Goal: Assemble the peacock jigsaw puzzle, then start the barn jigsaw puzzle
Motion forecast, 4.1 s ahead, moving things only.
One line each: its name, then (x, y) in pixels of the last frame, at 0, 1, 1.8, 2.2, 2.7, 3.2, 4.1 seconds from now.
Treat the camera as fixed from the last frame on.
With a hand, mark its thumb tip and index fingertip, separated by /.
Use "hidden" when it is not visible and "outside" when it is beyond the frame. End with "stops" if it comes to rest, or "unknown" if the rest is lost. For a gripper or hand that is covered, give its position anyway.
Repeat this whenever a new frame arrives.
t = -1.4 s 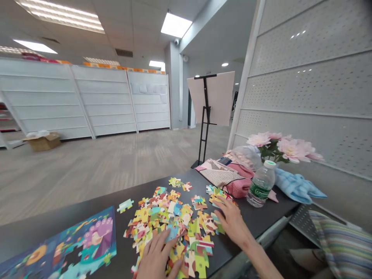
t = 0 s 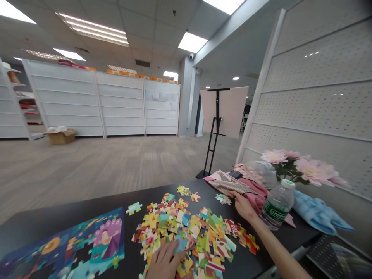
pile of loose colorful puzzle pieces: (186, 232) (186, 238) (183, 234) (180, 229) (170, 231) (177, 229) (179, 235)
left hand: (187, 268)/(184, 253) (184, 274)/(185, 254) (184, 274)/(185, 253) (188, 274)/(184, 254) (190, 277)/(188, 254) (192, 275)/(186, 251) (184, 272)/(181, 273)
right hand: (234, 202)/(225, 194) (225, 218)/(222, 212) (214, 235)/(209, 223) (208, 211)/(206, 206) (188, 230)/(181, 219) (205, 227)/(200, 213) (209, 246)/(202, 233)

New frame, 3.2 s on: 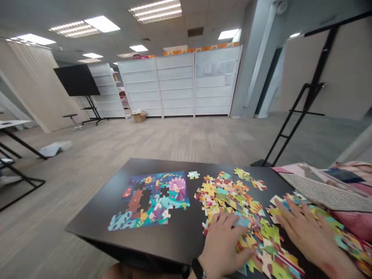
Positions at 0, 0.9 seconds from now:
pile of loose colorful puzzle pieces: (238, 209) (243, 216)
left hand: (262, 258)/(253, 234) (250, 250)/(247, 248)
right hand: (277, 223)/(269, 206) (285, 245)/(273, 227)

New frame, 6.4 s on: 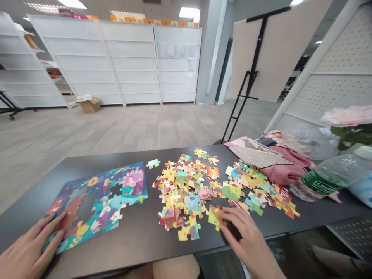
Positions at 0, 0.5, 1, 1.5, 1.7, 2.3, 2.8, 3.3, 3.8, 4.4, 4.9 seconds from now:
pile of loose colorful puzzle pieces: (189, 192) (186, 190) (186, 187) (187, 186) (189, 187) (187, 182) (189, 188) (189, 184) stops
right hand: (222, 224)/(218, 216) (211, 204)/(210, 191) (196, 201)/(195, 194) (190, 208)/(192, 198) (203, 193)/(204, 190) (197, 195)/(199, 184) (171, 191)/(171, 169) (179, 172)/(177, 171) (186, 162)/(185, 166) (188, 161)/(194, 166) (198, 154)/(199, 159)

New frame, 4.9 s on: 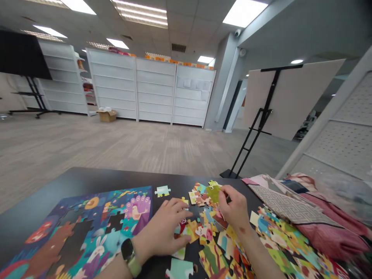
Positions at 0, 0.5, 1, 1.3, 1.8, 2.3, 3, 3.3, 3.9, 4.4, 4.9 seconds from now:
pile of loose colorful puzzle pieces: (209, 229) (211, 231) (200, 228) (205, 228) (204, 232) (208, 233) (195, 226) (194, 224) (196, 217) (194, 218) (192, 221)
left hand: (189, 243)/(195, 222) (192, 250)/(196, 235) (169, 228)/(183, 211) (196, 254)/(201, 237) (189, 238)/(193, 208) (183, 214)/(187, 197) (172, 206)/(178, 200) (170, 207)/(175, 203) (167, 210)/(171, 190) (168, 209)/(174, 192) (167, 210)/(176, 198)
right hand: (219, 192)/(220, 198) (208, 196)/(202, 197) (202, 196)/(192, 192) (210, 215)/(203, 208) (200, 210)/(202, 210) (209, 205)/(208, 205) (208, 213)/(205, 209) (204, 205)/(197, 200) (207, 208)/(199, 203) (209, 218)/(201, 207) (202, 219)/(196, 205)

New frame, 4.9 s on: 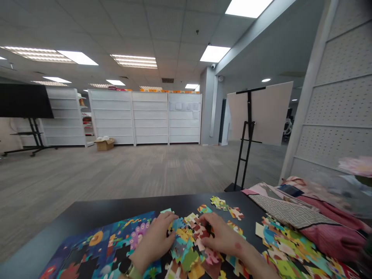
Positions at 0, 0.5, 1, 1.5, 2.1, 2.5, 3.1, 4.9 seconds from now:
pile of loose colorful puzzle pieces: (198, 242) (245, 276) outside (246, 277) (243, 272) (252, 273) outside (191, 248)
left hand: (172, 233)/(180, 219) (204, 275)/(211, 253) outside/(248, 275) (258, 257)/(247, 241) (222, 236)/(216, 226) outside/(235, 255) outside unknown
right hand: (208, 238)/(200, 224) (267, 278)/(259, 250) outside/(279, 259) (319, 278)/(305, 255) (333, 273)/(317, 254) outside/(300, 263) outside/(285, 258) (286, 226)/(274, 222)

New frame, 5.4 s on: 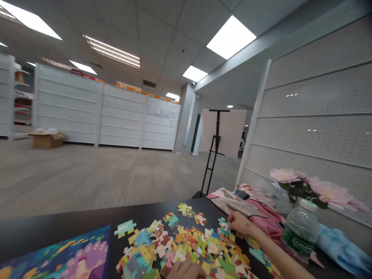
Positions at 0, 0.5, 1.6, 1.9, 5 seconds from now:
teal puzzle piece with white rabbit: (224, 225) (141, 262) outside outside outside
right hand: (227, 205)/(230, 211) (145, 256)/(152, 237) outside outside outside/(239, 273)

